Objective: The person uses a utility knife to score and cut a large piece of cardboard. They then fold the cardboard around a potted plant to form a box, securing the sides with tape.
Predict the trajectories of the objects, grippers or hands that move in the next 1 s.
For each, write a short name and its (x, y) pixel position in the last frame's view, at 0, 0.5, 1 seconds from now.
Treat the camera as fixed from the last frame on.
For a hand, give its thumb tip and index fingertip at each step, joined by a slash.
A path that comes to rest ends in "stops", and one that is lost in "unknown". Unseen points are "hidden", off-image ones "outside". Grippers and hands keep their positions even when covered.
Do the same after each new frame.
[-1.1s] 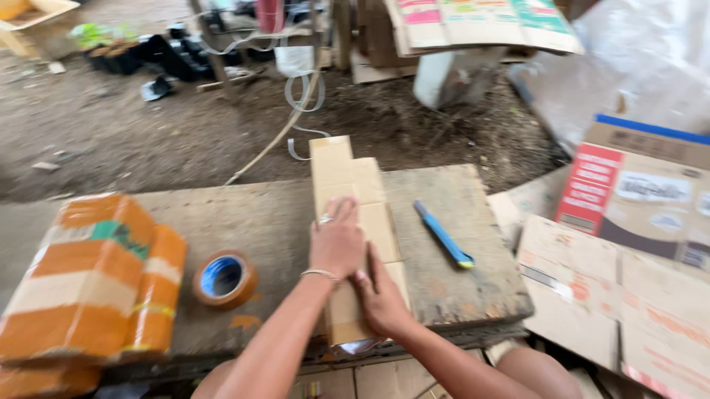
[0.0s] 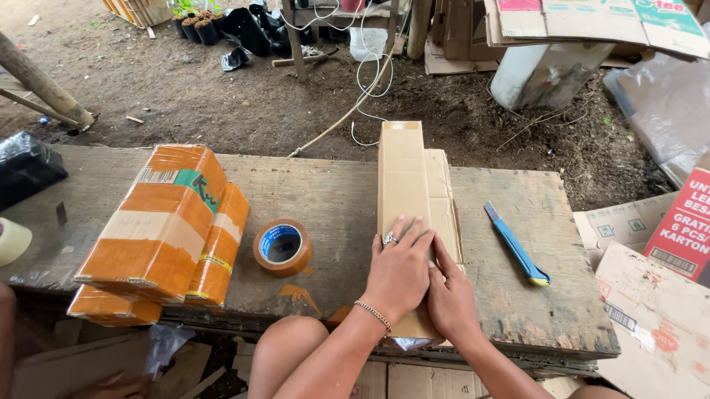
left hand: (425, 261)/(428, 232) (418, 261)/(434, 238) (415, 250)/(391, 225)
right hand: (434, 266)/(438, 237) (490, 309)/(488, 316) (433, 264)/(432, 252)

